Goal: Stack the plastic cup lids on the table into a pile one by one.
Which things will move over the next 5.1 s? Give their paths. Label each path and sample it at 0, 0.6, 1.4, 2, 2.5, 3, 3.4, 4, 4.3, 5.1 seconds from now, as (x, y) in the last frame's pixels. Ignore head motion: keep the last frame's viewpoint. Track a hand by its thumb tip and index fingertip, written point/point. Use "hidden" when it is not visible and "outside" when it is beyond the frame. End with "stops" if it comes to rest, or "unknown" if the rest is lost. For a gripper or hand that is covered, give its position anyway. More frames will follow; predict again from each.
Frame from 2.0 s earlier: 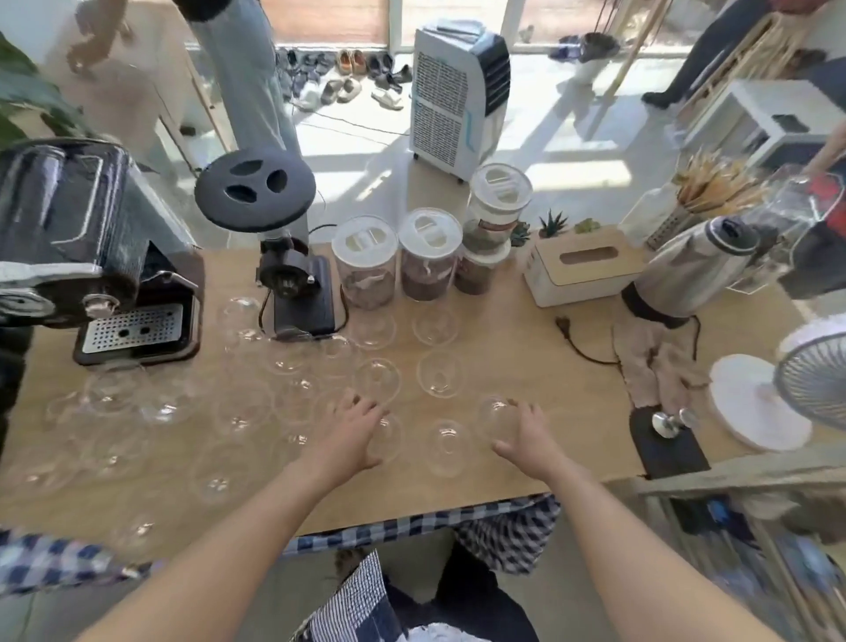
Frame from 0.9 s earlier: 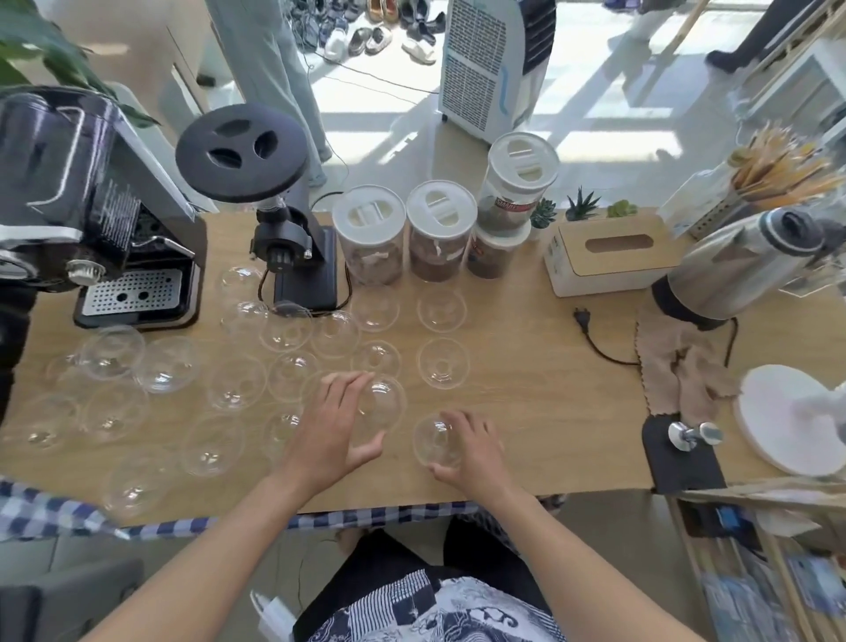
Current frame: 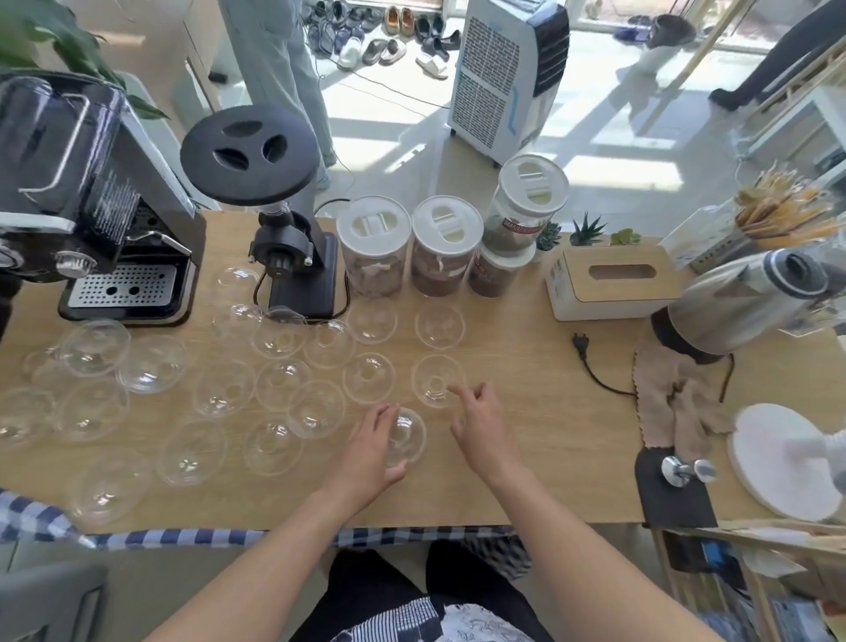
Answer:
clear plastic dome lid: (400, 437) (397, 434) (397, 434) (397, 434) (398, 420) (366, 427) (354, 426) (334, 429) (334, 429) (343, 440)
clear plastic dome lid: (438, 380) (433, 371) (406, 427) (404, 420) hidden hidden hidden hidden hidden hidden
clear plastic dome lid: (369, 377) (369, 377) (369, 377) (369, 377) (369, 377) (369, 377) (369, 377) (369, 377) (363, 365) (341, 436)
clear plastic dome lid: (316, 409) (316, 409) (313, 417) (365, 408) (394, 409) (369, 423) hidden hidden hidden hidden
clear plastic dome lid: (274, 447) (274, 447) (274, 447) (274, 447) (274, 447) (274, 447) (271, 444) (271, 425) (320, 422) hidden
left hand: (408, 460)/(396, 400) (345, 427)/(334, 397) (329, 422)/(332, 417) (339, 413)/(348, 411) (367, 408)/(371, 406) (341, 422)/(336, 409) (286, 476)/(251, 432) (293, 454)/(264, 400) (328, 455)/(307, 391) (354, 471)/(296, 395)
right hand: (458, 417)/(452, 384) (447, 393)/(438, 395) (429, 432)/(421, 444) (430, 431)/(434, 435) (391, 440)/(419, 391) (366, 456)/(389, 398) (346, 450)/(363, 390) (358, 374)/(398, 357) (347, 379)/(388, 354) (338, 466)/(351, 410)

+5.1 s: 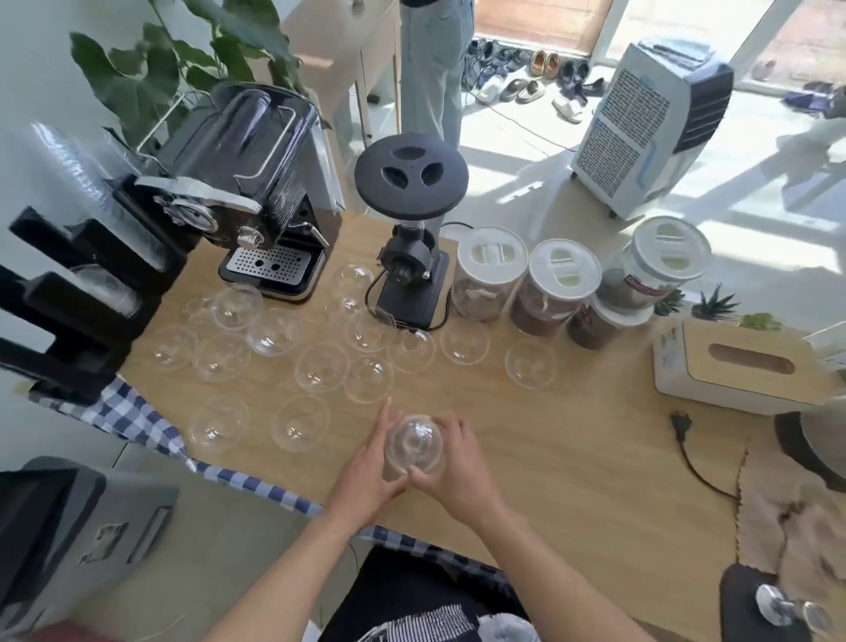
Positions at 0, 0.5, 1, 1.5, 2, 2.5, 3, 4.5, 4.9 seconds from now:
clear plastic dome lid: (415, 446) (416, 428) (413, 428) (413, 428) (413, 428) (413, 428) (413, 428) (413, 428) (402, 426)
clear plastic dome lid: (530, 364) (530, 364) (530, 364) (486, 400) (428, 426) (408, 423) hidden hidden hidden
clear plastic dome lid: (465, 342) (465, 342) (465, 342) (465, 342) (465, 342) (465, 342) (465, 342) (427, 419) (404, 424)
clear plastic dome lid: (301, 422) (301, 422) (295, 417) (331, 402) (364, 405) (397, 419) hidden hidden hidden
clear plastic dome lid: (218, 422) (218, 422) (218, 422) (218, 422) (218, 422) (218, 422) (218, 422) (354, 401) (396, 421)
left hand: (418, 480)/(386, 392) (382, 441)/(388, 383) (320, 441)/(317, 418) (332, 413)/(339, 403) (347, 405)/(361, 405) (377, 407)/(385, 401) (360, 396)/(361, 393) (332, 390)/(346, 399) (371, 402)/(376, 409)
right hand: (407, 470)/(430, 421) (395, 445)/(430, 406) (497, 396)/(510, 379) (486, 401)/(479, 392) (450, 425)/(446, 414) (440, 417)/(437, 413) (421, 399)/(440, 395) (455, 425)/(443, 412) (433, 417)/(429, 413)

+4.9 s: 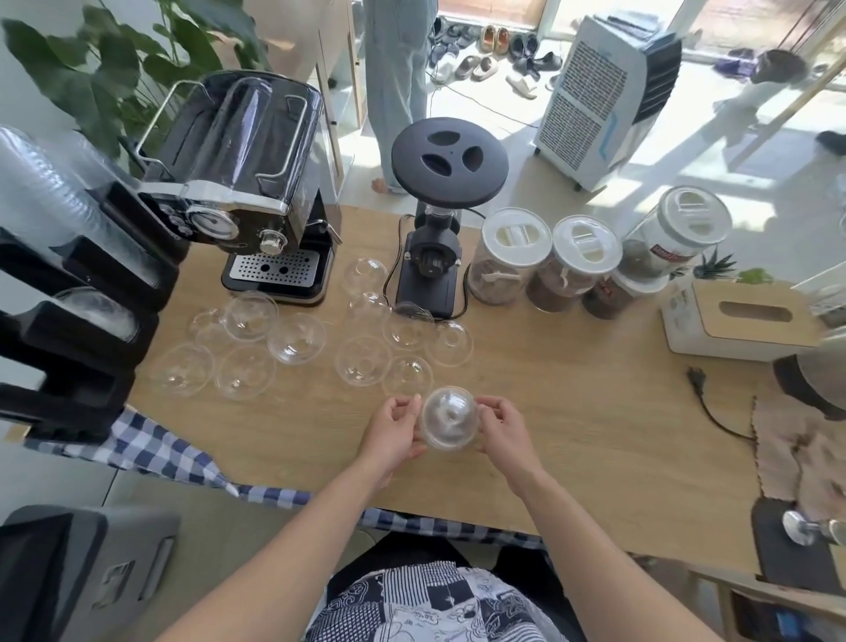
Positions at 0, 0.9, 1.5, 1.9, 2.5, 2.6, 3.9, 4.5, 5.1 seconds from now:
clear plastic dome lid: (449, 418) (462, 420) (478, 411) stops
clear plastic dome lid: (449, 343) (449, 343) (449, 343) (437, 339) (419, 359) (405, 374) hidden hidden hidden
clear plastic dome lid: (408, 327) (408, 327) (408, 327) (408, 327) (408, 327) (408, 327) (392, 323) (401, 320) (383, 398)
clear plastic dome lid: (362, 360) (362, 360) (362, 360) (357, 380) (332, 384) (335, 387) (382, 410) hidden hidden
clear plastic dome lid: (369, 310) (369, 310) (369, 310) (369, 310) (369, 310) (369, 310) (369, 310) (364, 307) (346, 352)
left hand: (418, 398)/(421, 405) (443, 399)/(441, 403) (381, 383)/(383, 360) (351, 414)/(359, 406) (315, 397)/(322, 397) (314, 395)/(325, 393) (333, 350)/(333, 338) (366, 333)/(361, 281) (362, 377)/(338, 315)
right hand: (482, 405)/(474, 401) (480, 391)/(486, 401) (474, 358)/(493, 341) (435, 366)/(457, 326) (405, 378)/(440, 342) (396, 399)/(419, 355) (408, 348)/(404, 343) (414, 339)/(415, 339) (407, 403)/(398, 407)

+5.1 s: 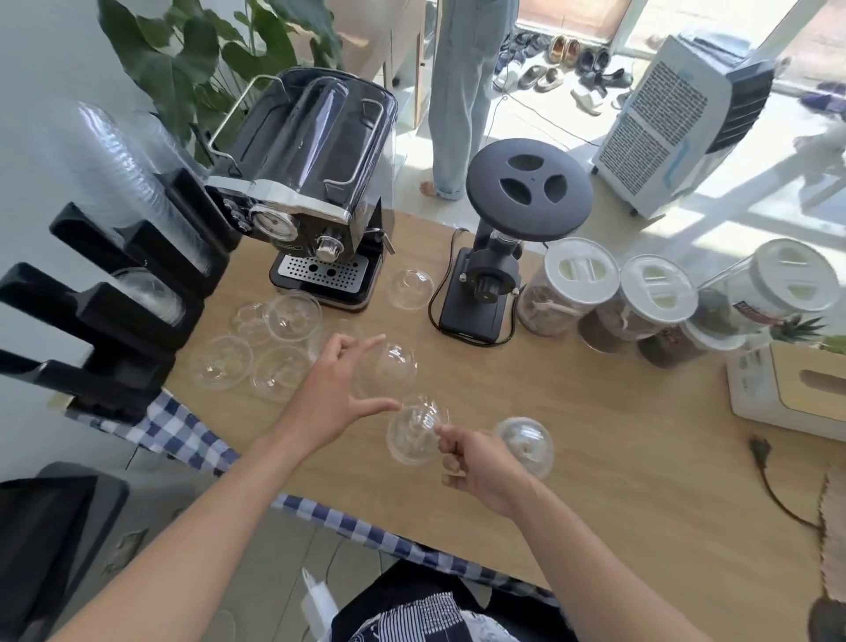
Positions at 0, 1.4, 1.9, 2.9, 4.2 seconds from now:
clear plastic dome lid: (415, 437) (417, 462) (387, 389) (387, 382) (393, 390)
clear plastic dome lid: (330, 344) (330, 344) (330, 344) (341, 344) (344, 368)
clear plastic dome lid: (386, 369) (405, 446) hidden hidden hidden
clear plastic dome lid: (411, 289) (411, 289) (411, 289) (396, 292) (394, 385)
left hand: (403, 403)/(385, 332) (417, 484)/(403, 420) (378, 414)/(372, 369) (334, 347)/(331, 352) (367, 370)/(374, 379)
right hand: (442, 432)/(431, 434) (420, 478)/(407, 445) (402, 390)/(402, 382) (383, 304)/(413, 276) (366, 407)/(407, 360)

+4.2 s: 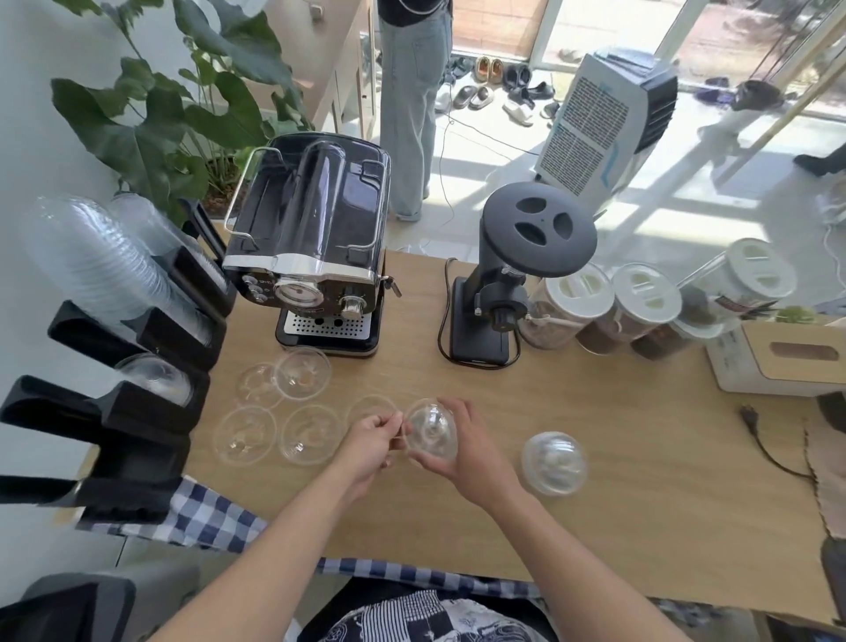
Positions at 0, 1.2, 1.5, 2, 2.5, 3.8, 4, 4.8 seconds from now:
clear plastic dome lid: (431, 432) (400, 431) (374, 431) (357, 434) stops
clear plastic dome lid: (303, 373) (303, 373) (303, 373) (303, 373) (307, 371) (338, 375) (356, 384) (385, 414)
clear plastic dome lid: (312, 434) (312, 434) (312, 434) (312, 434) (292, 455) (304, 426) (308, 420) (321, 409)
left hand: (399, 416)/(407, 423) (351, 410)/(360, 399) (347, 418)/(346, 416) (304, 461)/(309, 427) (280, 463)/(286, 456) (267, 442)/(277, 433) (272, 435)/(282, 427) (283, 427)/(298, 416)
right hand: (412, 454)/(439, 400) (393, 461)/(413, 405) (378, 472)/(388, 409) (349, 430)/(379, 388) (325, 388)/(315, 379) (359, 371)/(354, 378) (382, 382)/(376, 391) (406, 431)/(398, 440)

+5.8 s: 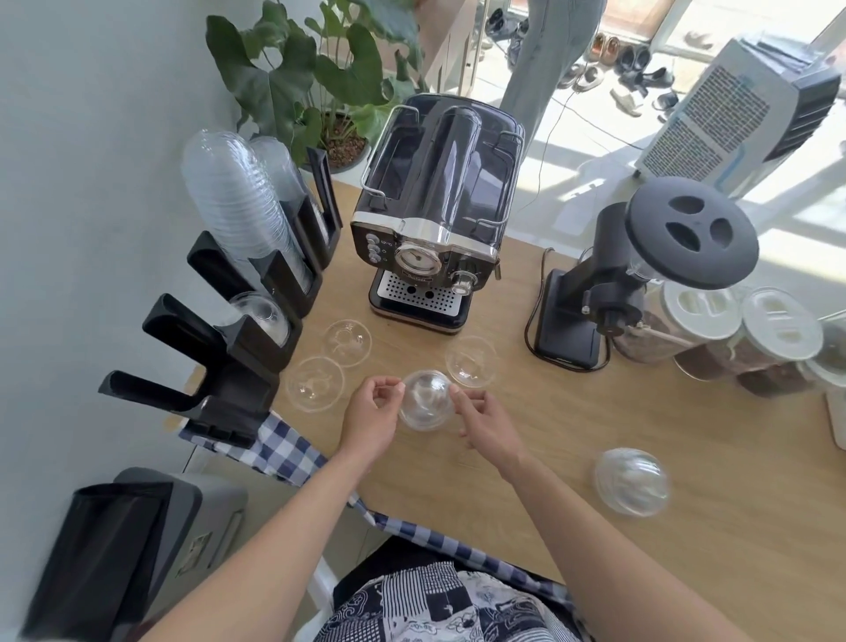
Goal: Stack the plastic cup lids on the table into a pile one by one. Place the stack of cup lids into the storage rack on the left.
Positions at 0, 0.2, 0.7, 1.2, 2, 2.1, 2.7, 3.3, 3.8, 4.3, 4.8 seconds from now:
clear plastic dome lid: (631, 482) (631, 482) (631, 482) (631, 482) (631, 482) (631, 482) (631, 482) (631, 482) (631, 482) (631, 487) (615, 491)
clear plastic dome lid: (316, 383) (316, 383) (326, 378) (374, 380) (420, 399) hidden hidden hidden hidden hidden hidden
clear plastic dome lid: (348, 342) (348, 342) (348, 342) (348, 342) (348, 342) (348, 342) (348, 342) (348, 342) (349, 336) (377, 336) (495, 423)
clear plastic dome lid: (471, 360) (471, 360) (470, 351) (458, 375) (417, 404) hidden hidden hidden hidden hidden hidden
left hand: (397, 380)/(397, 381) (358, 391)/(353, 376) (344, 387)/(347, 384) (339, 375)/(348, 364) (385, 384)/(391, 387) (384, 382)/(388, 385) (437, 423)/(408, 364) (434, 424)/(401, 356) (373, 363)/(345, 311) (403, 350)/(368, 309) (513, 454)/(492, 376)
right hand: (455, 382)/(459, 396) (472, 388)/(474, 368) (483, 372)/(478, 367) (489, 367)/(470, 369) (452, 378)/(450, 383) (451, 375)/(449, 382) (436, 367)/(440, 376) (429, 365)/(433, 372) (453, 368)/(474, 361) (568, 454)/(623, 410) (596, 503)/(624, 458)

